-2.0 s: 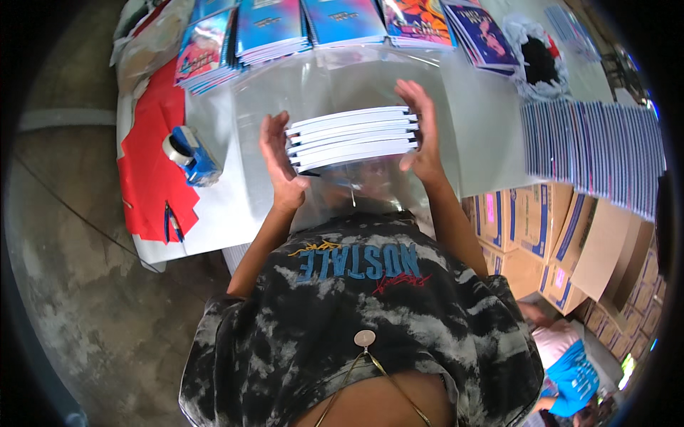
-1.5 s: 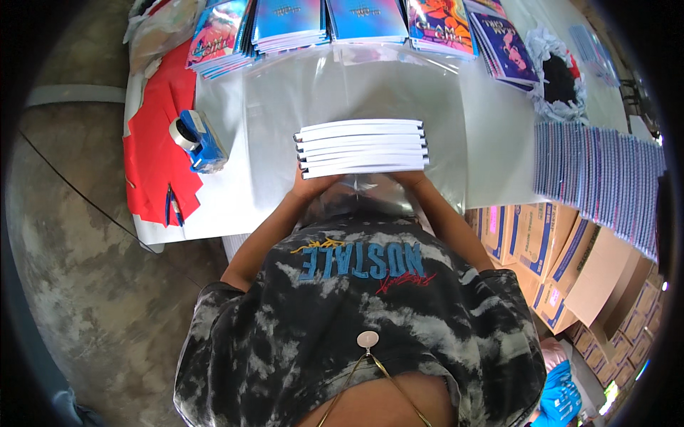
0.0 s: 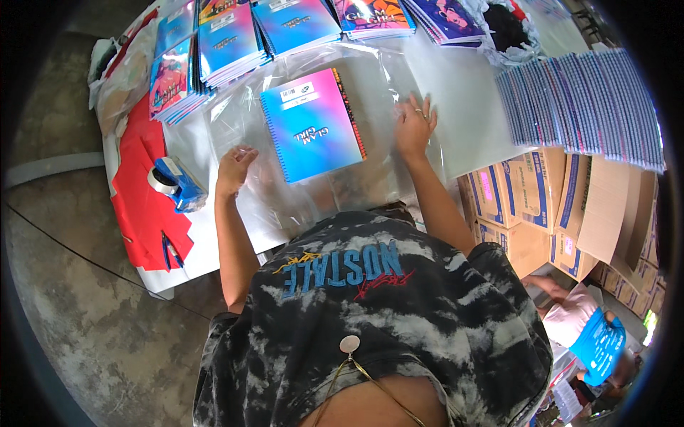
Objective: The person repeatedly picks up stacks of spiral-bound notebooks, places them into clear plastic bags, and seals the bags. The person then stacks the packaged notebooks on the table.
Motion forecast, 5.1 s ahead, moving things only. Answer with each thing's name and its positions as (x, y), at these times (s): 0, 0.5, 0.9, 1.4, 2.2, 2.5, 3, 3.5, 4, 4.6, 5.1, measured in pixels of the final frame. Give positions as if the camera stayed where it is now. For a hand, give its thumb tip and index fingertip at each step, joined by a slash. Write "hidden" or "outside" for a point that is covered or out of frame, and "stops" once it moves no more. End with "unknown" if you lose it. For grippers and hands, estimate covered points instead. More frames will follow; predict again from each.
clear plastic wrapping sheet: (318, 139) (324, 132) (328, 121) (319, 128) (305, 126) (299, 126) (309, 124) (301, 134) (286, 143) (283, 149) (284, 149)
left hand: (255, 151)/(246, 145) (255, 155)/(256, 166) (266, 156)/(265, 169) (266, 157)/(266, 167) (318, 144)/(312, 116) (271, 67)/(266, 62) (256, 70)/(242, 65) (303, 123)/(281, 101) (204, 184)/(181, 207) (176, 206)/(180, 201) (290, 125)/(268, 127)
right hand: (400, 113)/(407, 99) (403, 96)/(407, 104) (410, 103)/(417, 102) (401, 104)/(403, 103) (309, 134)/(318, 138) (298, 142)/(309, 144) (305, 138)/(315, 142) (310, 135)/(313, 133) (325, 137)/(323, 142) (318, 138)/(301, 97) (308, 149)/(288, 91)

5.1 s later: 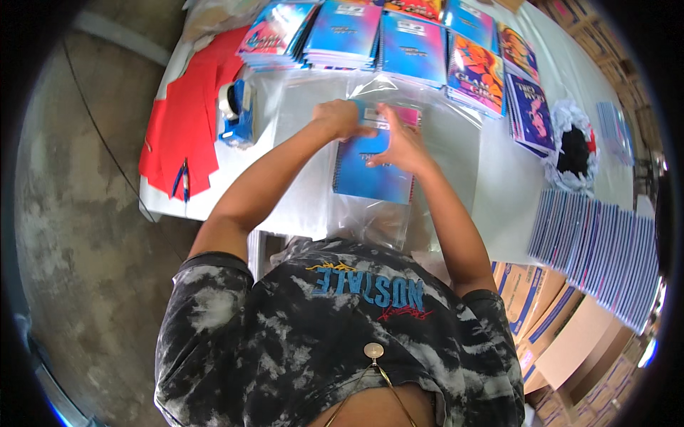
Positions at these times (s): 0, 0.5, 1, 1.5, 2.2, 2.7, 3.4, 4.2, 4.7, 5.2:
stack of spiral notebooks: (377, 151) (385, 136) (389, 127) (382, 122) (378, 124) (374, 128) (376, 126) (367, 125) (373, 118) (377, 118)
clear plastic wrapping sheet: (377, 158) (384, 136) (389, 130) (383, 119) (373, 133) (371, 135) (374, 132) (365, 131) (373, 118) (378, 112)
left hand: (368, 136)/(345, 125) (347, 130)/(335, 101) (379, 139)/(382, 118) (381, 70)/(393, 58) (310, 148)/(317, 136) (220, 138)/(230, 135) (366, 156)/(353, 176) (368, 93)/(344, 98) (331, 116)/(327, 91) (393, 138)/(385, 98)
right hand: (371, 166)/(384, 106) (412, 147)/(448, 117) (416, 117)/(450, 97) (380, 140)/(381, 117) (386, 142)/(384, 146) (388, 140)/(389, 150) (389, 162)/(385, 98) (390, 101)/(398, 92) (362, 142)/(363, 110) (400, 144)/(407, 117)

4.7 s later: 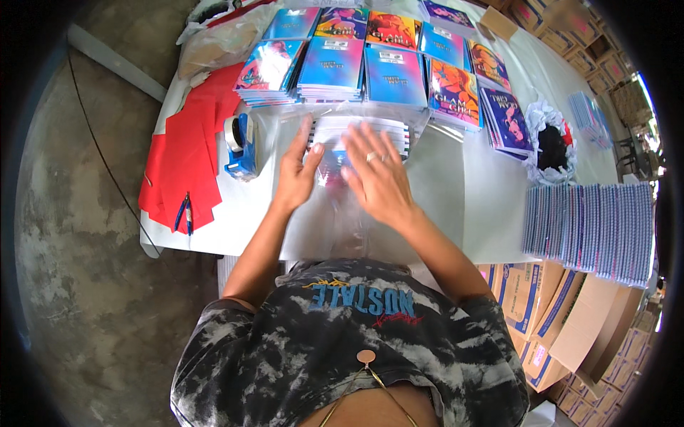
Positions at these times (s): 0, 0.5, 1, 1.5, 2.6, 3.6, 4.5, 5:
stack of spiral notebooks: (358, 144) (361, 143) (353, 144) (355, 145) (354, 146) hidden (652, 221) (649, 219)
clear plastic wrapping sheet: (358, 144) (362, 138) (355, 141) (354, 147) (355, 149) hidden (651, 224) (649, 221)
left hand: (322, 146)/(316, 124) (378, 160)/(367, 125) (332, 47)/(337, 39) (343, 176)/(355, 179) (357, 167)/(354, 191) unknown
right hand: (350, 166)/(349, 137) (385, 165)/(388, 140) (357, 162)/(351, 142) (368, 162)/(365, 163) (372, 165)/(369, 158) unknown

